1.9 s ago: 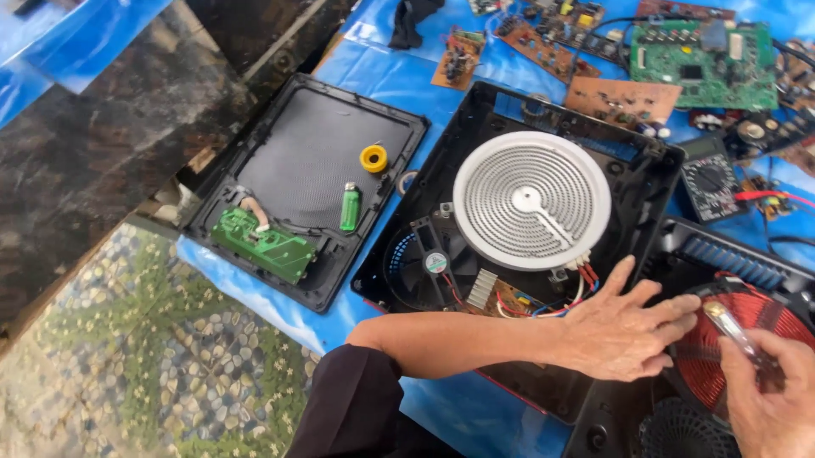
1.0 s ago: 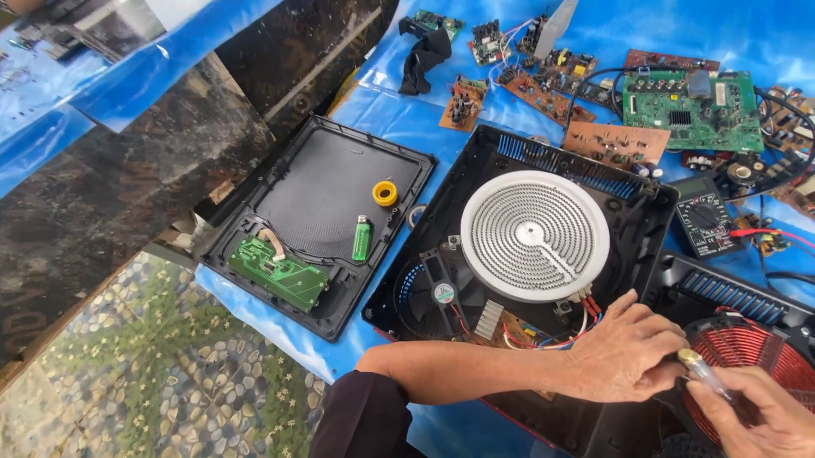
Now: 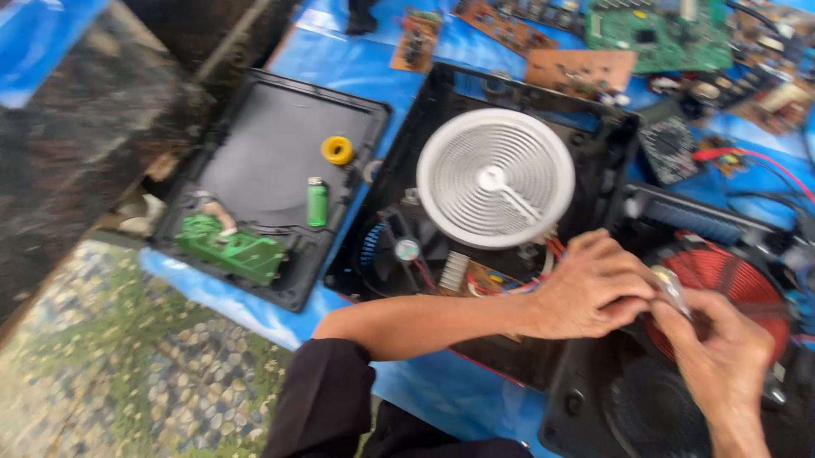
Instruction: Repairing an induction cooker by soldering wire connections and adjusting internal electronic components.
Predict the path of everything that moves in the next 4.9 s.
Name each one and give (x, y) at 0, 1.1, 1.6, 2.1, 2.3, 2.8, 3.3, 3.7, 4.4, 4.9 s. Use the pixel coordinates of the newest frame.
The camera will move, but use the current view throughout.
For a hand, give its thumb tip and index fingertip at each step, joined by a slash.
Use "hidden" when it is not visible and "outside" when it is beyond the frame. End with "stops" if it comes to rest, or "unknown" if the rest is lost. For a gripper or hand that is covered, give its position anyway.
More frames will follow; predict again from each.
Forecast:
clear-handled tester screwdriver: (674, 295) (651, 324) (632, 327) (624, 321) (632, 322) (630, 321) (628, 319) (620, 326) (778, 305) (766, 335)
left hand: (633, 287)/(637, 284) (608, 254)/(647, 263) (609, 257)/(643, 267) (606, 260)/(635, 267) (605, 261)/(633, 268) (598, 272)/(633, 269) (626, 272)/(663, 270) (636, 273)/(664, 273) (650, 309)/(662, 296) (634, 342)/(630, 327)
right hand: (649, 316)/(657, 302) (650, 326)/(649, 330) (639, 332)/(640, 328) (631, 333)/(630, 329) (630, 331)/(634, 327) (633, 336)/(643, 331) (630, 330)/(639, 328) (625, 330)/(630, 326) (751, 311)/(722, 323) (765, 323)/(729, 309)

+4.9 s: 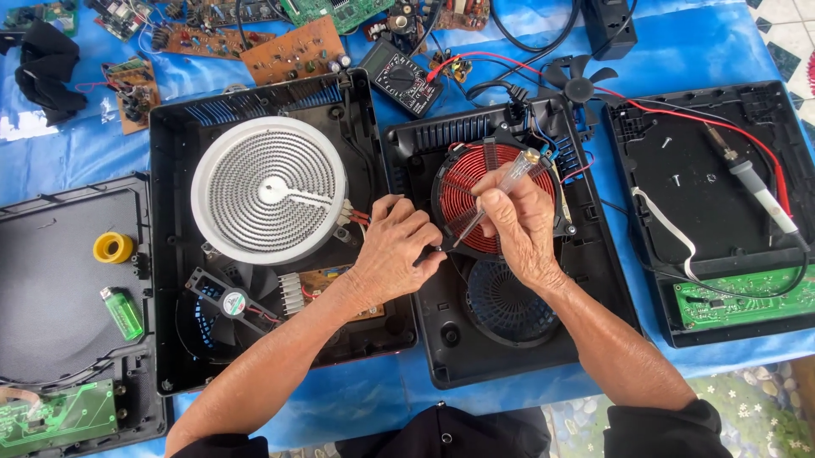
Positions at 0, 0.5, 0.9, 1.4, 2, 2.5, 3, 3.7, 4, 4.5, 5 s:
clear-handled tester screwdriver: (497, 197) (481, 221) (474, 226) (476, 224) (467, 215) (462, 223) (452, 233) (447, 242) (459, 246) (459, 243) (455, 239)
right hand: (488, 190)/(471, 191) (458, 223)/(457, 217) (456, 228)/(453, 219) (456, 223)/(453, 214) (447, 220)/(467, 174) (448, 225)/(454, 190) (449, 227)/(447, 205) (438, 252)/(427, 235) (440, 249)/(461, 224) (451, 246)/(466, 220) (452, 240)/(443, 218)

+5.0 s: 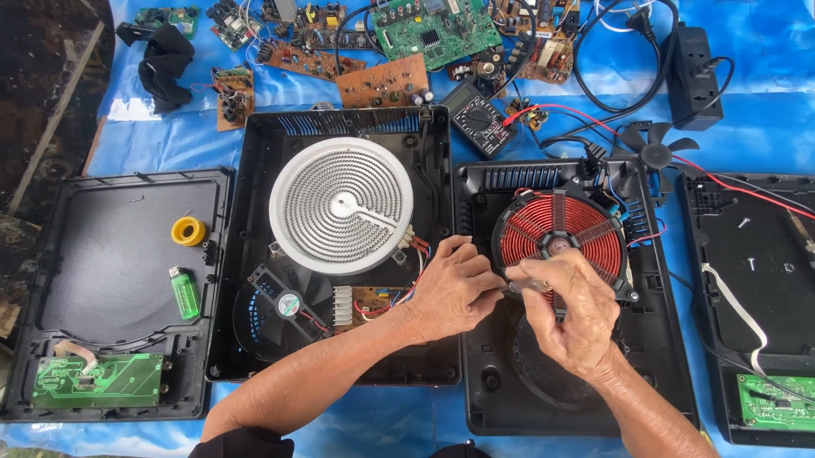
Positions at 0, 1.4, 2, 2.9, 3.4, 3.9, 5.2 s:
clear-handled tester screwdriver: (527, 286) (533, 291) (532, 294) (544, 276) (543, 275) (547, 273) (540, 274)
right hand: (523, 287)/(518, 264) (506, 290)/(529, 260) (505, 296)/(529, 269) (536, 273)/(530, 247) (525, 269)/(534, 246) (526, 270)/(539, 246) (526, 278)/(526, 251)

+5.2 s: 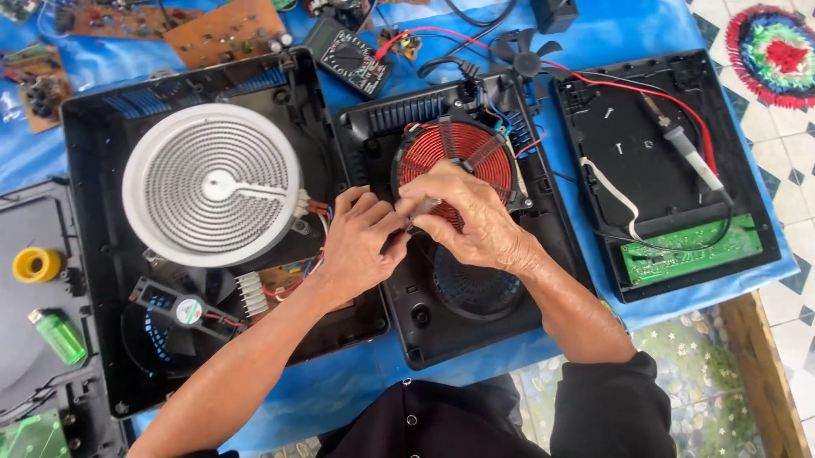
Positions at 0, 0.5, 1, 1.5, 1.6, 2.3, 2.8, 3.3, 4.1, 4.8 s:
clear-handled tester screwdriver: (422, 207) (489, 188) (730, 111) (666, 158) (663, 156) (642, 175) stops
left hand: (404, 230)/(401, 227) (410, 226)/(409, 225) (412, 225)/(414, 225) (414, 225)/(419, 223) (415, 224)/(418, 223) (417, 224)/(415, 223) (405, 229)/(408, 226) (410, 227)/(407, 228) (403, 236)/(404, 236) (389, 233)/(390, 234)
right hand: (409, 214)/(400, 187) (456, 186)/(485, 173) (727, 127)/(753, 122) (666, 185)/(669, 181) (665, 182)/(671, 175) (509, 251)/(513, 247) (473, 328)/(477, 312) (465, 300)/(469, 306) (467, 321)/(472, 311) (458, 319)/(459, 312)

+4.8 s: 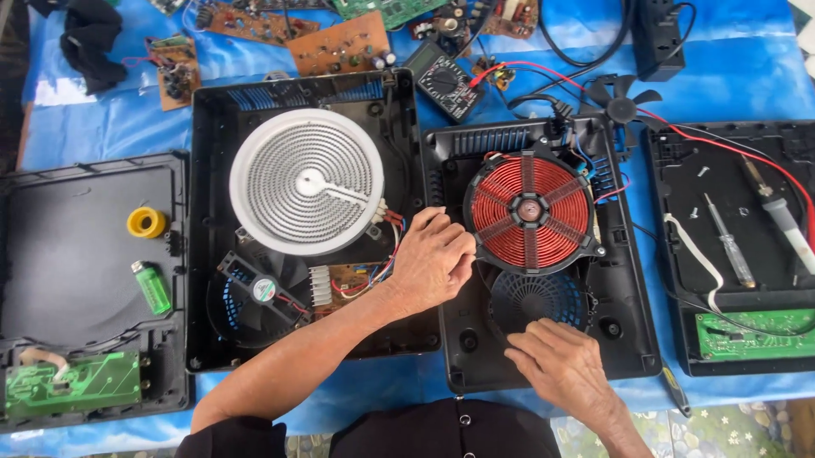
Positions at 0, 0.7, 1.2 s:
black induction cooker base with red copper coil: (535, 253) (531, 234) (530, 223)
left hand: (462, 252)/(464, 253) (472, 238)/(470, 240) (473, 241)/(475, 224)
right hand: (512, 351)/(515, 344) (514, 323)/(516, 326) (513, 311)/(515, 314)

